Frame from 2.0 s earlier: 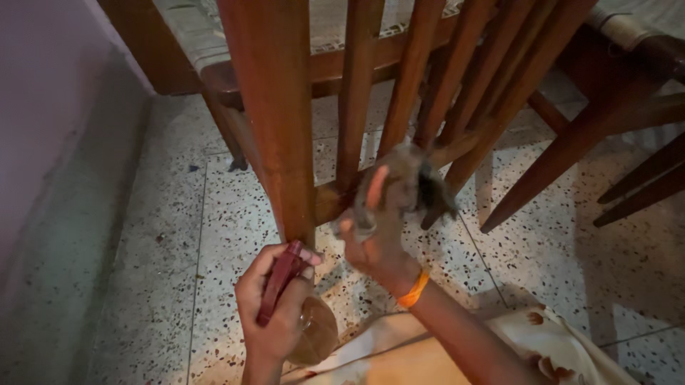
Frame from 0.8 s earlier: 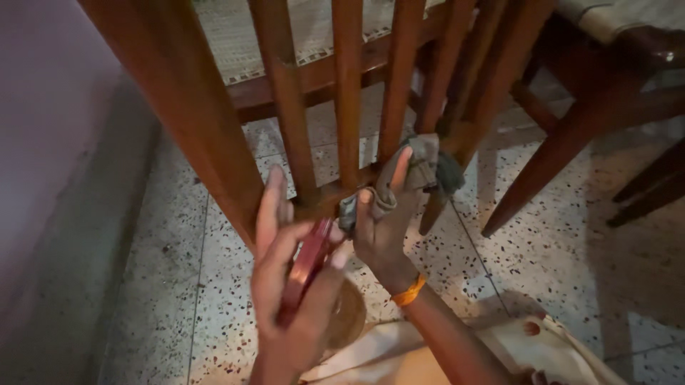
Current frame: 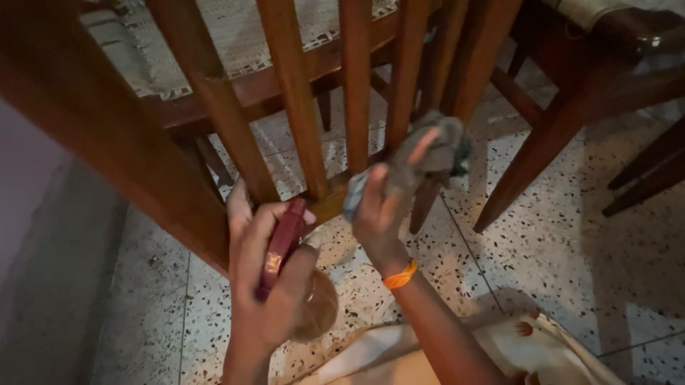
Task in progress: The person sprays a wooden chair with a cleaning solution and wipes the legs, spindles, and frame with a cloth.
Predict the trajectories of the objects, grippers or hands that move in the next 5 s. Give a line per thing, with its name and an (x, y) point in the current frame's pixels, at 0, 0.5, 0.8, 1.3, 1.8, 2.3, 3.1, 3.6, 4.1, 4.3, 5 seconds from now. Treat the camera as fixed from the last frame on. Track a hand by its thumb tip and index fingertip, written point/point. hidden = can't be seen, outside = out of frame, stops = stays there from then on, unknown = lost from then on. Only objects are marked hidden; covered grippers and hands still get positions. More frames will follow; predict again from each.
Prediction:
spray bottle with maroon trigger head: (295, 274) (299, 276) (304, 275) (310, 289) (337, 246) (332, 239) (338, 242) (338, 243) (341, 235) (336, 248) (330, 248)
grey checked cloth: (420, 160) (399, 167) (396, 182) (414, 167) (431, 147) (430, 147) (419, 154) (429, 156) (424, 152) (463, 126) (470, 123)
left hand: (313, 243)/(300, 209) (317, 251)/(310, 207) (313, 248)/(308, 208) (317, 266)/(318, 221) (344, 216)/(343, 184) (348, 215)/(340, 179) (350, 211)/(349, 179) (353, 212)/(349, 187) (349, 214)/(346, 182) (348, 220)/(350, 187) (343, 230)/(343, 203)
right hand: (371, 170)/(427, 131) (349, 183)/(397, 137) (347, 197)/(393, 148) (377, 167)/(411, 142) (393, 151)/(439, 122) (399, 145)/(432, 119) (374, 159)/(426, 124) (387, 163)/(426, 127) (373, 178)/(417, 127) (449, 131)/(481, 99) (444, 106)/(455, 109)

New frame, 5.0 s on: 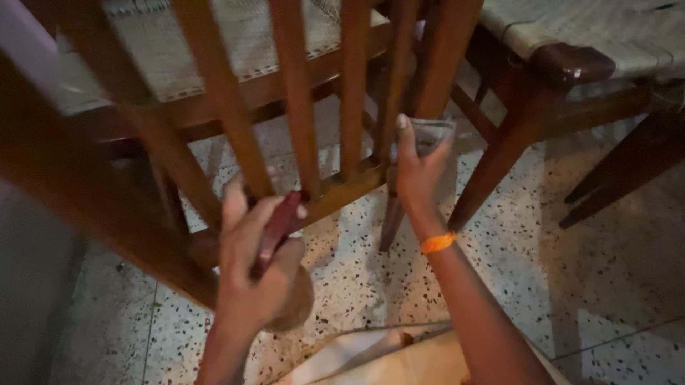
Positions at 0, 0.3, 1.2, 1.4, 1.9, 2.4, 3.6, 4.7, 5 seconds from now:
spray bottle with maroon trigger head: (280, 262) (237, 291) (251, 246) (316, 262) (368, 239) (359, 242) (341, 262) (334, 270) (326, 264)
grey checked cloth: (428, 139) (389, 188) (381, 181) (371, 220) (400, 216) (399, 214) (392, 219) stops
wooden chair with slatted back: (252, 112) (244, 135) (230, 119) (269, 162) stops
left hand: (294, 244)/(296, 217) (240, 277)/(242, 238) (259, 230)/(250, 206) (323, 238)/(317, 222) (377, 215)/(372, 211) (362, 214)/(359, 216) (351, 237)/(347, 240) (342, 250)/(335, 253) (336, 240)/(330, 243)
right hand: (403, 122)/(415, 124) (380, 174)/(375, 190) (383, 168)/(367, 179) (385, 199)/(371, 209) (424, 200)/(403, 202) (418, 198)/(400, 200) (412, 204)/(396, 210) (412, 203)/(397, 203) (415, 206)/(405, 208)

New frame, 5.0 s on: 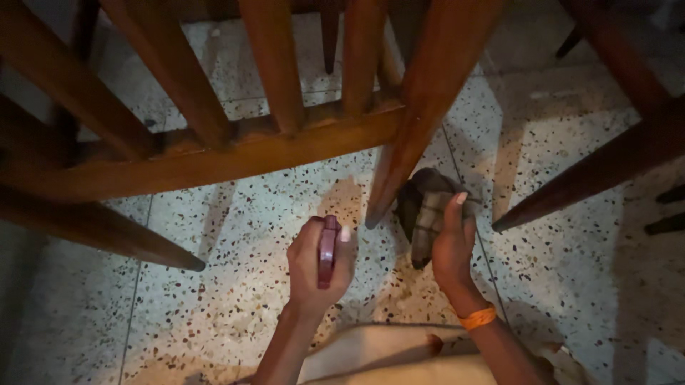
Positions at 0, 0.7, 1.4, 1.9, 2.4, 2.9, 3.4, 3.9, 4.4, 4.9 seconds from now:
spray bottle with maroon trigger head: (326, 262) (319, 244) stops
grey checked cloth: (427, 212) (402, 161) (382, 173) (383, 167) (391, 163) (401, 156) (403, 149) (393, 161) (379, 173) (402, 155)
left hand: (344, 230)/(336, 233) (325, 234)/(323, 208) stops
right hand: (464, 198)/(445, 193) (427, 161)/(398, 157) (414, 162)/(389, 167) (417, 158)/(387, 157) (384, 151)/(434, 128) (395, 155)/(442, 122) (394, 153)/(450, 117) (389, 159)/(444, 134) (364, 156)/(404, 117) (369, 127)/(447, 109)

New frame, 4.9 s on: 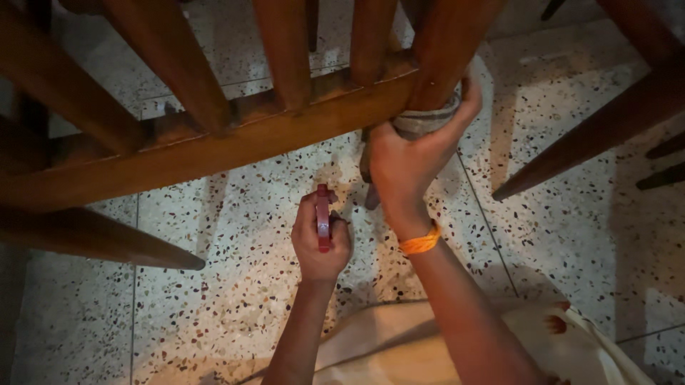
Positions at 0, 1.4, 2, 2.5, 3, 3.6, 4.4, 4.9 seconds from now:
grey checked cloth: (412, 126) (385, 139) (366, 190) (384, 141) (388, 136) (374, 156) (363, 185) (362, 192)
right hand: (375, 99)/(458, 71) (369, 119)/(418, 97) (359, 171)/(367, 166) (372, 126)/(408, 87) (375, 114)/(423, 75) (368, 142)/(400, 118) (362, 167)/(375, 159) (358, 177)/(364, 176)

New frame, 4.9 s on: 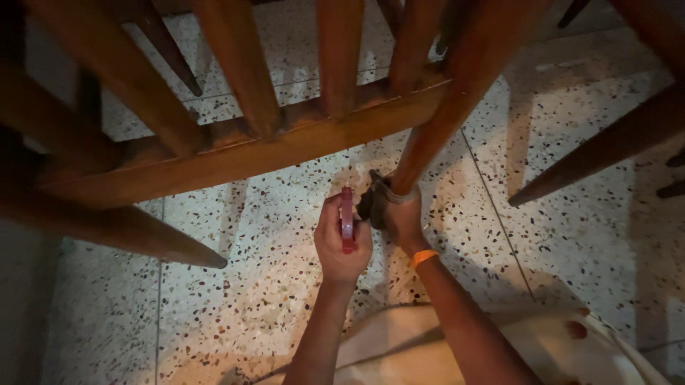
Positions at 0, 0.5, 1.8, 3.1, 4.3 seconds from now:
grey checked cloth: (380, 199) (384, 203) (408, 155) (452, 120) (404, 161)
right hand: (376, 184)/(382, 183) (379, 197)/(397, 182) (394, 139)/(429, 121) (411, 98)/(473, 66) (395, 139)/(408, 104)

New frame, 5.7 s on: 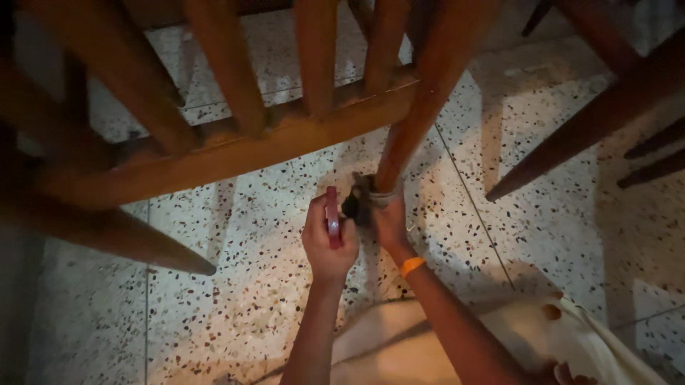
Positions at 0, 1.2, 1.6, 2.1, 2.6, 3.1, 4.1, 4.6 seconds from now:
spray bottle with maroon trigger head: (334, 225) (297, 285) (337, 326) (281, 371) outside (236, 371) (262, 332) (272, 339)
grey checked cloth: (366, 198) (427, 123) (461, 165) (376, 270) (386, 287) (406, 264) (384, 277) (379, 269)
wooden chair with slatted back: (241, 83) (279, 75) (311, 76) (301, 64) stops
left hand: (342, 217)/(332, 194) (305, 272)/(305, 249) (347, 313)/(346, 287) (299, 319)/(296, 309) (243, 344)/(244, 346) (258, 326)/(260, 322) (279, 306)/(275, 307) (287, 315)/(285, 314)
right hand: (361, 190)/(364, 183) (429, 102)/(470, 57) (477, 115)/(489, 113) (392, 230)/(382, 234) (407, 249)/(395, 248) (466, 251)/(439, 220) (425, 272)/(415, 229) (420, 277)/(414, 218)

